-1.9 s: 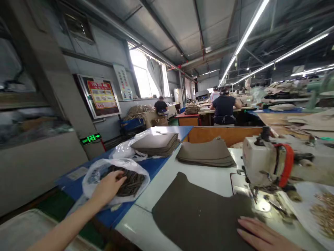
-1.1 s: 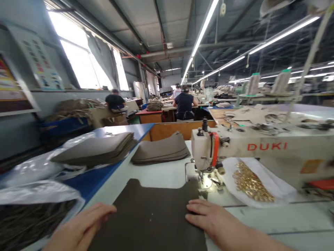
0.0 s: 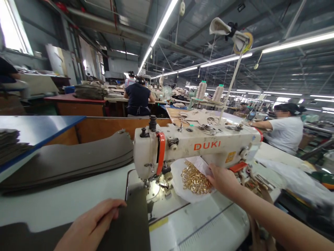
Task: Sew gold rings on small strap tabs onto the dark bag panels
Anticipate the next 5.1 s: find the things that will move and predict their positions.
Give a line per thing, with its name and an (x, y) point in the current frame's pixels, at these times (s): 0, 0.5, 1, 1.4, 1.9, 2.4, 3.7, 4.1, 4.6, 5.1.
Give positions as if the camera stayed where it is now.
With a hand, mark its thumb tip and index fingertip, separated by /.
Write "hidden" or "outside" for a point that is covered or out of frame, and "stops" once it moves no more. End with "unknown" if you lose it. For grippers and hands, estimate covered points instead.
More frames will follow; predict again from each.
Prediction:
right hand: (209, 175)/(210, 172) (218, 184)/(219, 178) (218, 167)/(216, 173) (211, 157)/(211, 163) (212, 197)/(205, 185) (196, 202)/(192, 203) (202, 203)/(193, 206) (206, 183)/(202, 188) (201, 189)/(200, 196) (202, 190)/(198, 195)

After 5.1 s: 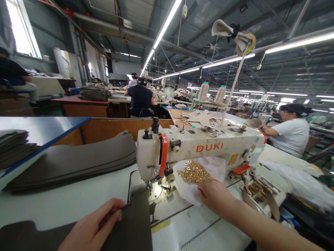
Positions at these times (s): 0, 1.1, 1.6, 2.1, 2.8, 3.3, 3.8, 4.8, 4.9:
small dark strap tab: hidden (129, 227) (130, 220) (130, 218) (129, 223) (127, 220) (122, 235) (131, 224) (132, 224)
gold ring: hidden (139, 220) (137, 218) (134, 216) (132, 224) (131, 219) (130, 221) (126, 224) (127, 225)
right hand: (204, 193)/(200, 197) (145, 225)/(144, 221) (137, 227)/(138, 223) (139, 219)/(138, 223) (135, 224)/(131, 229) (128, 224)/(134, 218) (118, 247)/(127, 232) (135, 227)/(135, 225) (136, 227)/(136, 224)

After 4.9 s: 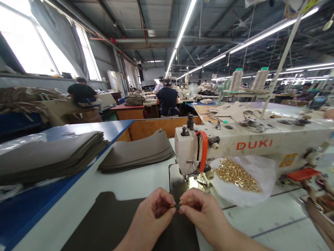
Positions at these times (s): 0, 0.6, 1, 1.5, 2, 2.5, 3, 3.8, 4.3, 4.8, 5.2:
dark bag panel: (133, 223) (133, 223) (137, 247) (142, 249) (145, 241) (146, 237) (146, 238) (144, 233) (142, 234) (148, 223) (154, 205)
small dark strap tab: (177, 206) (191, 210) (186, 204) (188, 202) (188, 201) (188, 201) (188, 201) (188, 202) (188, 201) (189, 193) (189, 183)
gold ring: (173, 206) (186, 211) (180, 203) hidden hidden hidden hidden hidden hidden hidden hidden
left hand: (174, 211)/(171, 208) (176, 204)/(179, 199) (174, 213)/(179, 200) (184, 203)/(186, 212) (184, 203)/(187, 211) (185, 202)/(188, 210) (185, 202)/(188, 210) (186, 201)/(189, 209) (185, 203)/(190, 208) (185, 194)/(192, 199) (186, 183)/(191, 187)
right hand: (181, 210)/(180, 208) (198, 215)/(197, 219) (188, 205)/(190, 207) (187, 200)/(188, 207) (194, 207)/(192, 210) (193, 208)/(194, 212) (208, 238)/(202, 232) (191, 227)/(190, 227) (193, 219)/(188, 217) (193, 212)/(192, 210) (195, 200)/(192, 198)

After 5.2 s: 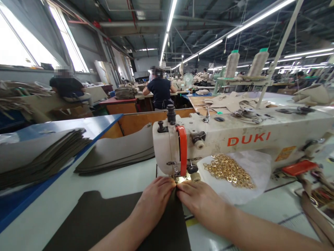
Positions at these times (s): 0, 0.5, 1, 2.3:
dark bag panel: (128, 219) (128, 218) (123, 227) (127, 221)

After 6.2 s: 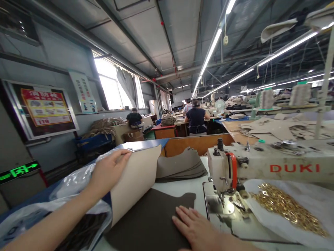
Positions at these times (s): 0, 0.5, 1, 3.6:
dark bag panel: (135, 178) (121, 117) (153, 153) (153, 153)
dark bag panel: (154, 222) (156, 228) hidden (183, 224)
left hand: (127, 152)/(128, 154) (111, 110)/(110, 107) (154, 184)/(153, 173) unknown
right hand: outside/(173, 215) outside/(186, 239) unknown

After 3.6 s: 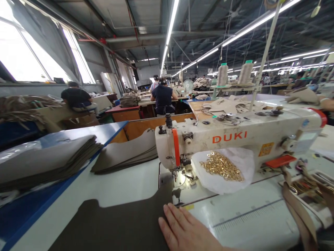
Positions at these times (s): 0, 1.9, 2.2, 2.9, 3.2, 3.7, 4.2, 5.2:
dark bag panel: (120, 224) (125, 207) stops
small dark strap tab: hidden hidden (171, 196) (170, 195) (171, 195) (170, 198) (166, 196) (170, 205)
gold ring: hidden hidden hidden hidden (202, 162) (176, 198) (173, 197) (174, 202)
right hand: (165, 239)/(160, 220) (198, 165)/(200, 164) (200, 169)/(199, 164) (197, 168)/(196, 163) (204, 163)/(204, 167) (175, 202)/(175, 197) (171, 197)/(171, 194) (173, 209)/(174, 202)

